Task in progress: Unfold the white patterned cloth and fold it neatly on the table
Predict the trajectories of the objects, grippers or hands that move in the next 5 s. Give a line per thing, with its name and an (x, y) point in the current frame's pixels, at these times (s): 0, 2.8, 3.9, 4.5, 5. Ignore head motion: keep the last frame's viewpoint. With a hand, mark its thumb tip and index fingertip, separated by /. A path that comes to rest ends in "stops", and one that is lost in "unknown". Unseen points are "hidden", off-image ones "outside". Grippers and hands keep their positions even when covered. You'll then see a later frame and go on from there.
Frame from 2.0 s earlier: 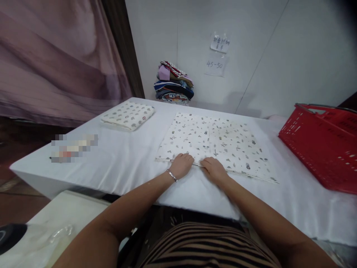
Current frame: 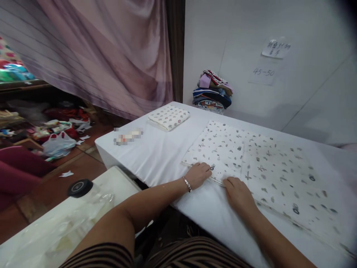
white cloth with small leaf and animal print: (250, 163) (239, 166) (232, 169) (232, 163) (235, 152)
left hand: (207, 175)/(208, 175) (205, 125)/(202, 126) (209, 122)/(205, 123) (218, 135)/(215, 130) (220, 161)/(224, 153)

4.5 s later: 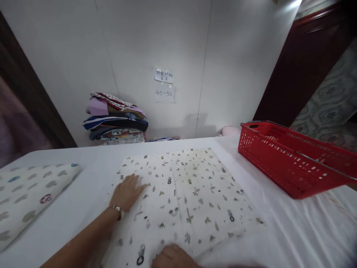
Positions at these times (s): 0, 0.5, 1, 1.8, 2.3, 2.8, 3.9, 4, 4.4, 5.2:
white cloth with small leaf and animal print: (177, 192) (173, 185) (172, 189) (171, 193) (177, 191) stops
left hand: (142, 183)/(137, 175) (154, 236)/(157, 210) outside/(159, 245) outside/(154, 253) unknown

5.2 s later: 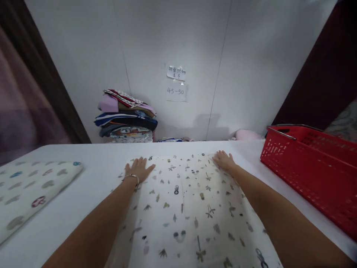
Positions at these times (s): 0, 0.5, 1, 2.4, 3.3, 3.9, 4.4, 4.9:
white cloth with small leaf and animal print: (184, 205) (184, 205) (184, 205) (204, 233) (198, 221) stops
left hand: (154, 165)/(146, 159) (154, 166)/(146, 159) (144, 215)/(144, 194) outside outside outside outside outside
right hand: (213, 159)/(216, 154) (214, 163)/(215, 157) (211, 217)/(206, 194) outside outside outside outside outside

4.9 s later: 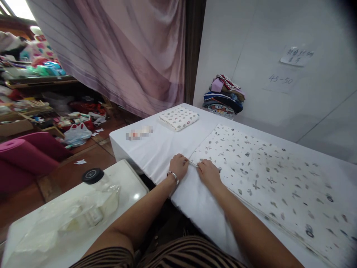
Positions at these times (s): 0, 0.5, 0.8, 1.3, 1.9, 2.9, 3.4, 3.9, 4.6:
right hand: (198, 167)/(198, 168) (198, 166)/(197, 167) (199, 164)/(197, 165) (199, 164)/(197, 165) (197, 167)/(196, 168) (197, 168)/(193, 164) (193, 161)/(192, 164) (192, 161)/(193, 165) (210, 174)/(206, 175)

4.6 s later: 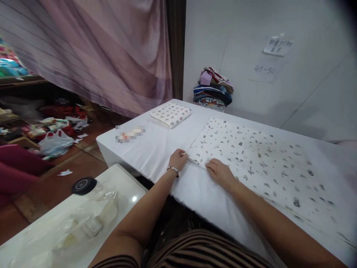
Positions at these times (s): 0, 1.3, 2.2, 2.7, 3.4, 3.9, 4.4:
right hand: (209, 167)/(205, 168) (226, 172)/(224, 176) (214, 170)/(213, 172) (210, 167)/(210, 169) stops

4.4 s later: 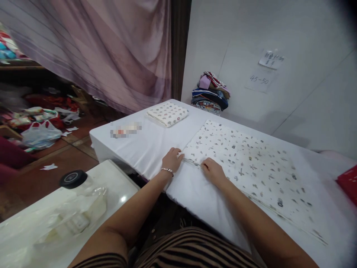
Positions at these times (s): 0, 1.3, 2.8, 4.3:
left hand: (183, 155)/(183, 154) (194, 169)/(193, 171) (198, 168)/(199, 168) (198, 168)/(199, 168)
right hand: (204, 165)/(203, 168) (200, 171)/(200, 172) (231, 181)/(227, 183) (228, 182)/(224, 180)

